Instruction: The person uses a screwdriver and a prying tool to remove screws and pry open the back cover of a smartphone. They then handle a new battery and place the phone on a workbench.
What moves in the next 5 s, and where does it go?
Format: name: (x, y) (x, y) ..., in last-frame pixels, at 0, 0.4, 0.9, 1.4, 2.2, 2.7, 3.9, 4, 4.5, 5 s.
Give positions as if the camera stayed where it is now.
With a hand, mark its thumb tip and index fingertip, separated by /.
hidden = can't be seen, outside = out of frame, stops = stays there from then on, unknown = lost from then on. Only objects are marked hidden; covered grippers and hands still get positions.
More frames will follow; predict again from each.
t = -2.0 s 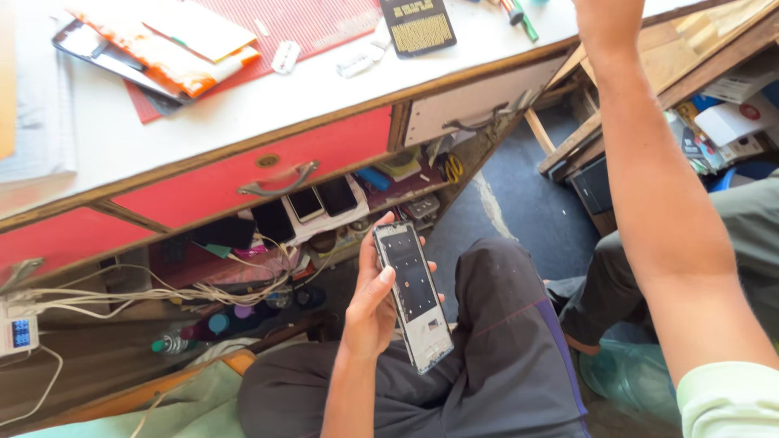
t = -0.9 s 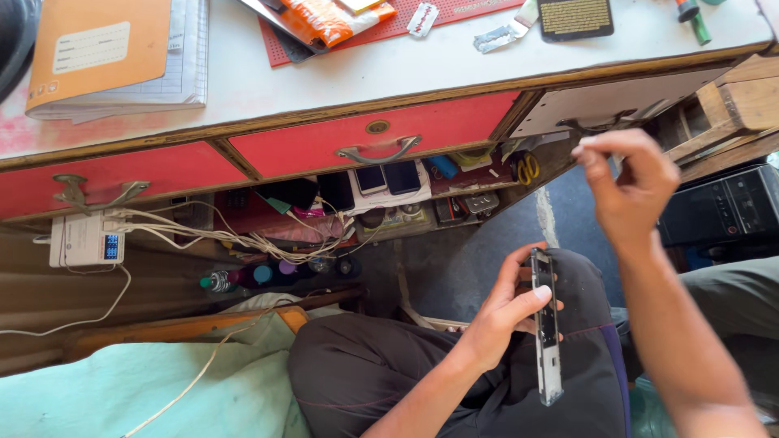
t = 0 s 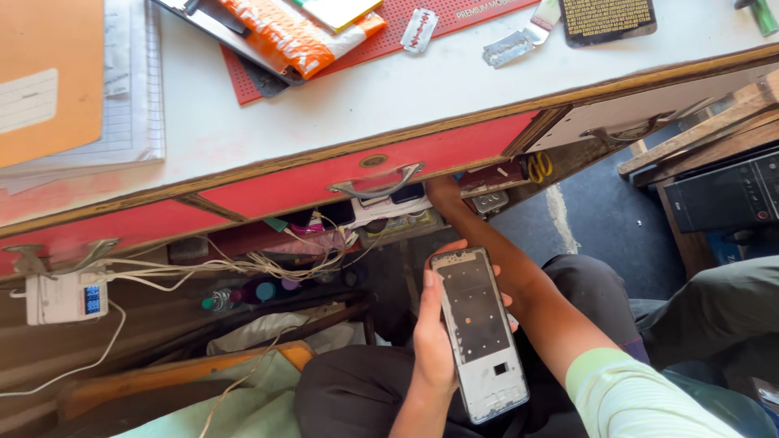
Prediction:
smartphone frame without screen: (480, 335) (481, 338) (536, 377) (537, 395) (548, 402) stops
black tweezers (prying tool): hidden hidden (610, 238) (627, 336) (638, 363) (626, 365) (632, 385) (628, 379) (633, 391) (629, 412)
left hand: (424, 273)/(462, 246) (426, 277)/(477, 250) (532, 327)/(545, 292) (547, 354)/(542, 332) (553, 361)/(546, 341) stops
right hand: (421, 165)/(422, 154) (410, 161)/(417, 151) (590, 255)/(597, 242) (600, 339)/(604, 325) (600, 358)/(611, 351) (595, 363)/(602, 354) (596, 392)/(603, 384) (594, 388)/(600, 379) (594, 393)/(604, 389) (591, 397)/(600, 393)

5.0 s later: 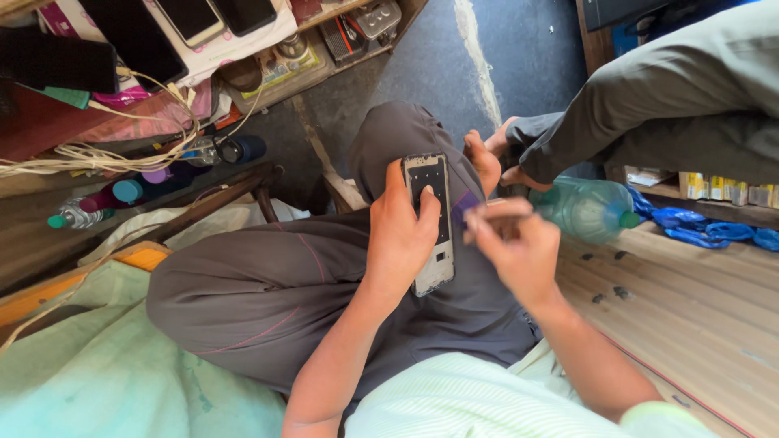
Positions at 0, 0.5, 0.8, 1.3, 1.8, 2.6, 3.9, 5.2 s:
smartphone frame without screen: (435, 225) (437, 228) (436, 224) (416, 201) (420, 202) (420, 203) (420, 201) (434, 215)
black tweezers (prying tool): (506, 214) (511, 226) (500, 199) (495, 219) (490, 192) (512, 250) (514, 251) (477, 176)
left hand: (429, 187)/(418, 166) (433, 189)/(423, 170) (428, 187)/(417, 165) (404, 169)/(389, 146) (407, 168)/(393, 147) (409, 173)/(391, 148) (408, 171)/(390, 146) (420, 178)/(398, 153)
right hand: (472, 210)/(481, 204) (481, 223)/(488, 213) (473, 211)/(479, 205) (463, 224)/(470, 214) (462, 202)/(470, 193) (482, 254)/(488, 247) (485, 248)/(492, 241) (453, 167)/(454, 153)

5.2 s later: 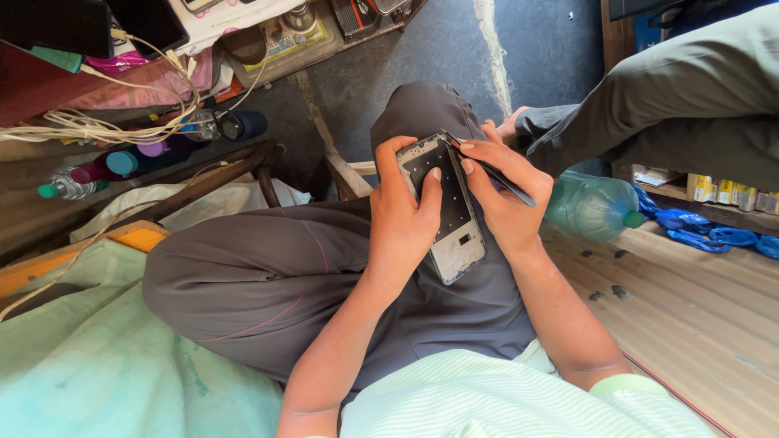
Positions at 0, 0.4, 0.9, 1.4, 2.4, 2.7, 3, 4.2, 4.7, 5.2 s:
black tweezers (prying tool): (492, 170) (498, 167) (522, 209) (532, 263) (535, 285) (535, 283) (540, 287) (490, 165) (489, 166) (517, 203)
right hand: (468, 159)/(470, 144) (472, 155)/(474, 142) (489, 194)/(490, 181) (506, 245)/(506, 235) (509, 274)/(507, 262) (512, 267)/(512, 258) (510, 273)/(511, 263) (465, 154)/(466, 142) (466, 155)/(467, 142) (489, 187)/(491, 177)

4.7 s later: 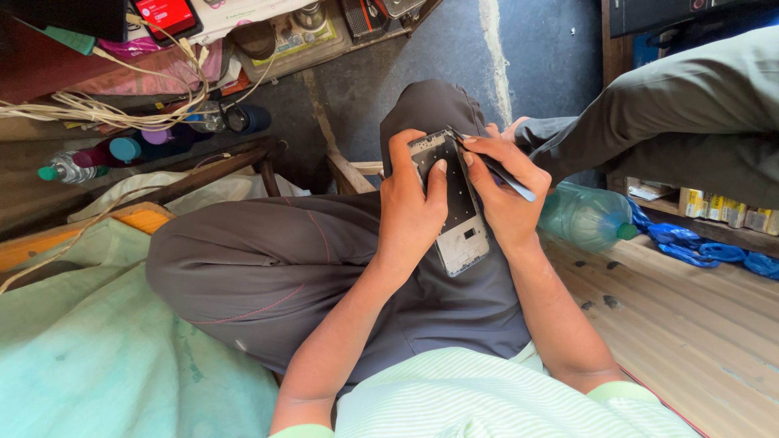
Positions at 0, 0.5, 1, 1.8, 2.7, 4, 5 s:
smartphone frame without screen: (450, 202) (452, 203) (451, 202) (445, 198) (433, 143) (433, 154) (443, 156)
black tweezers (prying tool): (493, 165) (519, 202) (536, 272) (516, 266) (465, 217) (487, 264) (481, 249)
left hand: (439, 161)/(422, 135) (443, 162)/(424, 134) (442, 163)/(424, 132) (438, 160)/(419, 130) (386, 116)/(441, 111) (375, 152)/(448, 142) (389, 149)/(441, 158)
right hand: (471, 154)/(473, 142) (493, 186)/(494, 176) (507, 268)/(511, 251) (485, 272)/(480, 251) (432, 222)/(431, 205) (440, 254)/(437, 252) (436, 249)/(436, 247)

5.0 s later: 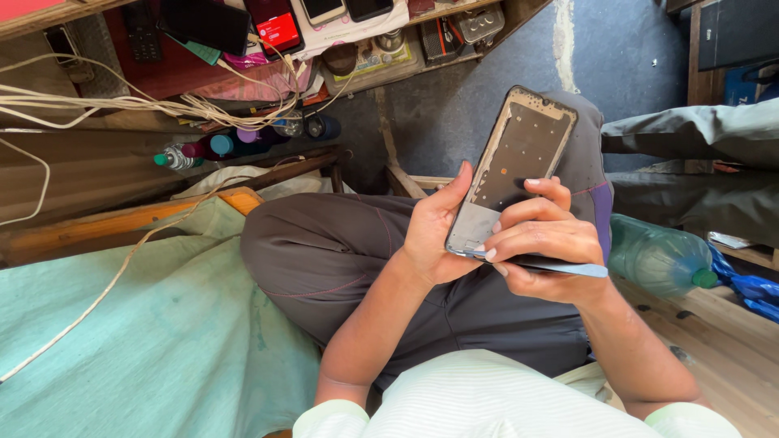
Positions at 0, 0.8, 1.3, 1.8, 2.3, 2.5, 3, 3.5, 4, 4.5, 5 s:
smartphone frame without screen: (512, 173) (515, 175) (517, 194) (522, 198) (521, 200) (522, 199) (519, 201) (517, 203) (514, 167) (487, 158) (473, 163)
black tweezers (prying tool): (543, 264) (522, 262) (580, 193) (611, 168) (620, 177) (603, 166) (606, 173) (608, 179) (528, 255) (544, 259) (611, 253)
left hand: (461, 163)/(510, 174) (464, 165)/(518, 176) (474, 174)/(528, 186) (481, 181)/(545, 184) (479, 183)/(540, 187) (479, 182)/(541, 185) (482, 181)/(544, 184) (483, 182)/(543, 185) (467, 160)/(511, 169) (445, 146)/(500, 143) (411, 155)/(486, 138)
right hand: (496, 260)/(498, 257) (486, 255)/(487, 244) (536, 183)/(546, 170) (574, 145)/(593, 132) (588, 147)/(613, 137) (568, 149)/(597, 123) (571, 149)/(603, 135) (570, 157)/(594, 141) (489, 235)/(489, 229) (518, 264)/(503, 246) (572, 245)/(568, 238)

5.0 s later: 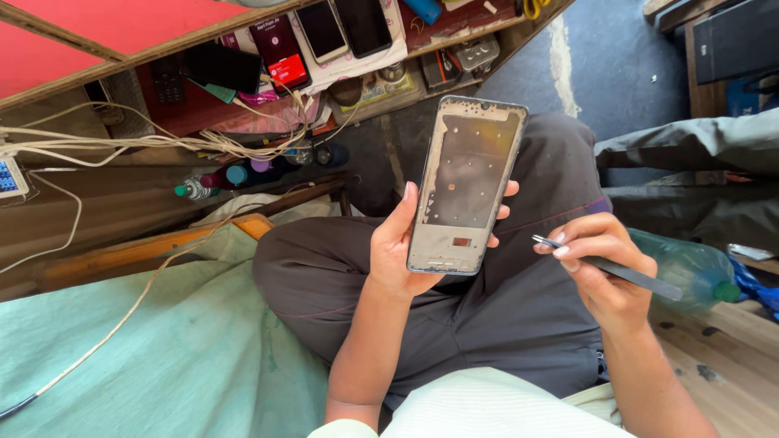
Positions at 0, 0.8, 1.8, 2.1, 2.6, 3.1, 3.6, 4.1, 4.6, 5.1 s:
smartphone frame without screen: (466, 186) (429, 178) (516, 221) (531, 251) (531, 253) (524, 245) (516, 238) (508, 228) (503, 223) (486, 218)
black tweezers (prying tool): (607, 268) (552, 322) (730, 181) (694, 217) (676, 207) (657, 214) (620, 246) (594, 264) (588, 273) (576, 277)
left hand: (408, 180)/(478, 163) (390, 216)/(438, 147) (485, 218)/(517, 177) (511, 250)/(542, 202) (512, 254)/(543, 204) (505, 247)/(537, 204) (496, 241)/(527, 195) (489, 230)/(519, 185) (485, 227)/(511, 179) (454, 201)/(501, 180)
right hand: (569, 261)/(565, 254) (488, 305)/(496, 293) (705, 182)/(677, 175) (633, 204)/(654, 190) (619, 202)/(632, 186) (602, 208)/(612, 195) (575, 239)/(583, 228) (557, 258)/(562, 248) (551, 265)/(556, 254) (540, 269)/(546, 257)

